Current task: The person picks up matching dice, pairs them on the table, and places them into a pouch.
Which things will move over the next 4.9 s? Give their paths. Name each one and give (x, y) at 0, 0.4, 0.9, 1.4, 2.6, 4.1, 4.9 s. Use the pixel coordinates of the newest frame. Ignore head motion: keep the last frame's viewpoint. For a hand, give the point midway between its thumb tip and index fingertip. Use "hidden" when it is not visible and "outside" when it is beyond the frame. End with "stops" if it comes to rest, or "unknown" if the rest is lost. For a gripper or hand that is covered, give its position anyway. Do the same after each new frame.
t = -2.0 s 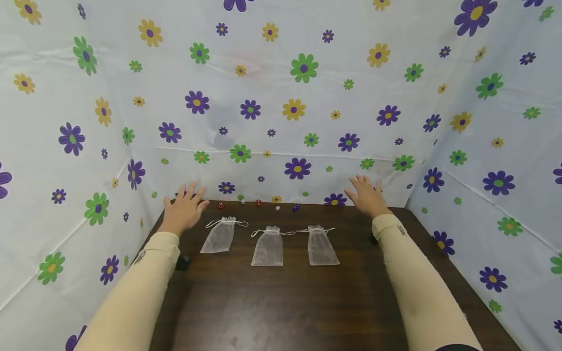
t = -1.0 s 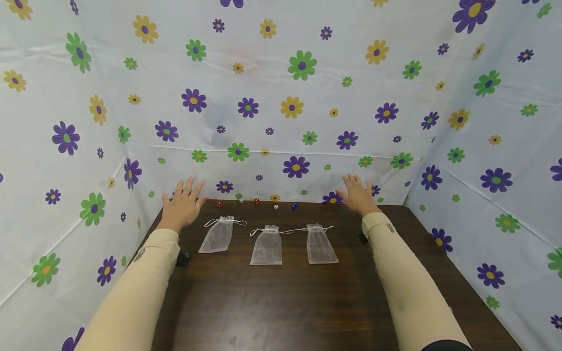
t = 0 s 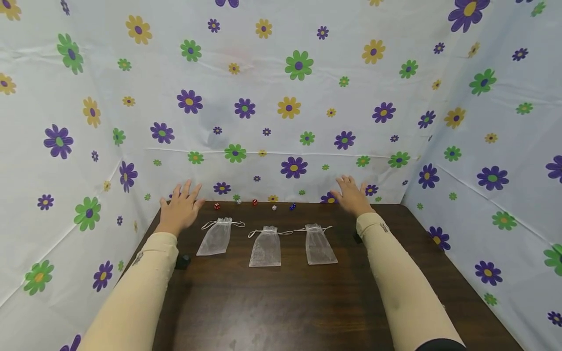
sheer white drawstring pouch: (265, 248) (265, 248) (265, 248) (265, 248) (269, 245) (263, 230) (263, 241)
right hand: (335, 185) (319, 191) (283, 226) (274, 243) (274, 237) (273, 234) (274, 248)

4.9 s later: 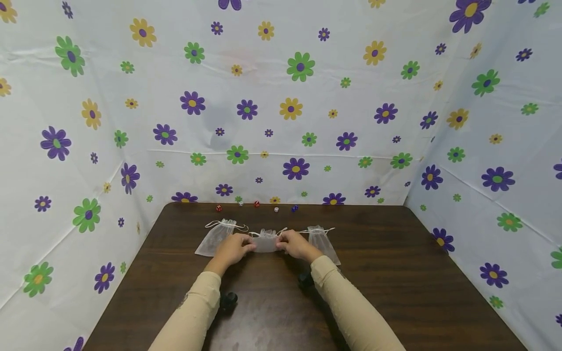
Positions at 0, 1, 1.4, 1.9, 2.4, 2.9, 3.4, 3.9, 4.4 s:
sheer white drawstring pouch: (265, 242) (266, 244) (268, 244) (267, 246) (266, 246) (266, 247) (265, 247) (268, 251) (269, 253)
left hand: (253, 250) (251, 242) (266, 238) (263, 243) (260, 243) (261, 243) (260, 244) (261, 248) (262, 250)
right hand: (276, 249) (275, 250) (276, 251) (276, 251) (276, 250) (276, 251) (275, 252) (280, 245) (286, 215)

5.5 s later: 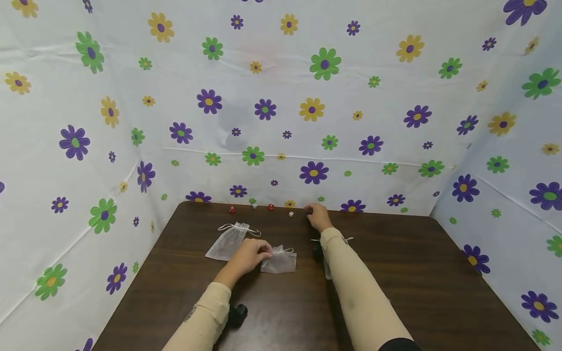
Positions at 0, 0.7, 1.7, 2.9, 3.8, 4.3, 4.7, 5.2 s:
blue die: (309, 212) (307, 215) (293, 229) (286, 241) stops
right hand: (307, 214) (308, 219) (292, 231) (286, 242) (286, 243) (289, 236) (298, 222) (307, 212)

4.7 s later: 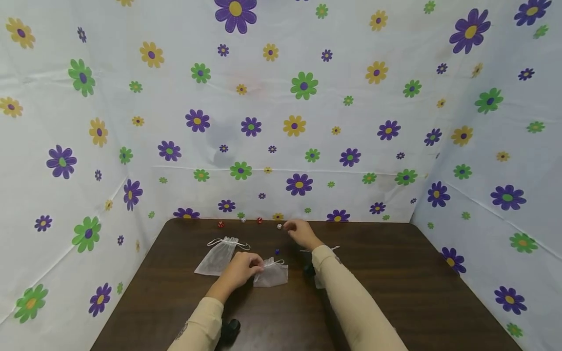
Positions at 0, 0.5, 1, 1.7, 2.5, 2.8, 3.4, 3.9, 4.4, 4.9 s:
small dark blue die: (299, 223) (299, 223) (299, 223) (296, 221) (295, 222) (291, 222) (278, 231) (277, 243) (279, 248) (279, 251)
right hand: (286, 232) (294, 222) (297, 222) (298, 225) (295, 225) (291, 224) (279, 233) (279, 247) (278, 252) (277, 253)

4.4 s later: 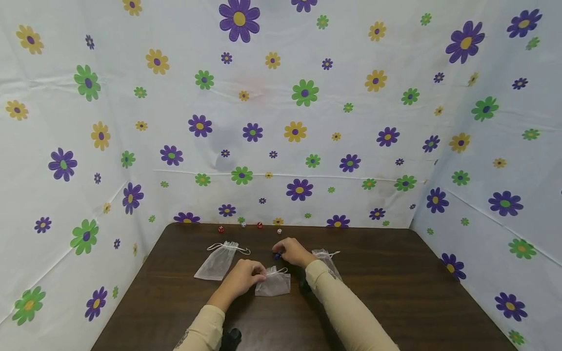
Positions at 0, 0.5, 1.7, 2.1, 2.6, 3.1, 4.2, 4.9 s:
blue die: (277, 255) (277, 255) hidden hidden (274, 246) (269, 231) (266, 247) (273, 287)
right hand: (278, 256) (277, 257) (272, 258) (272, 257) (272, 247) (267, 233) (264, 250) (270, 241)

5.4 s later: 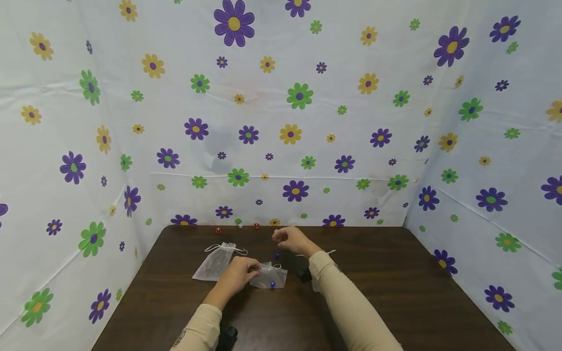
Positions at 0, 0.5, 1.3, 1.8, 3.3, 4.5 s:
small dark blue die: (278, 256) (278, 256) (275, 255) (274, 250) (260, 266) hidden
right hand: (275, 244) (275, 257) (275, 258) (273, 252) (255, 250) (263, 271)

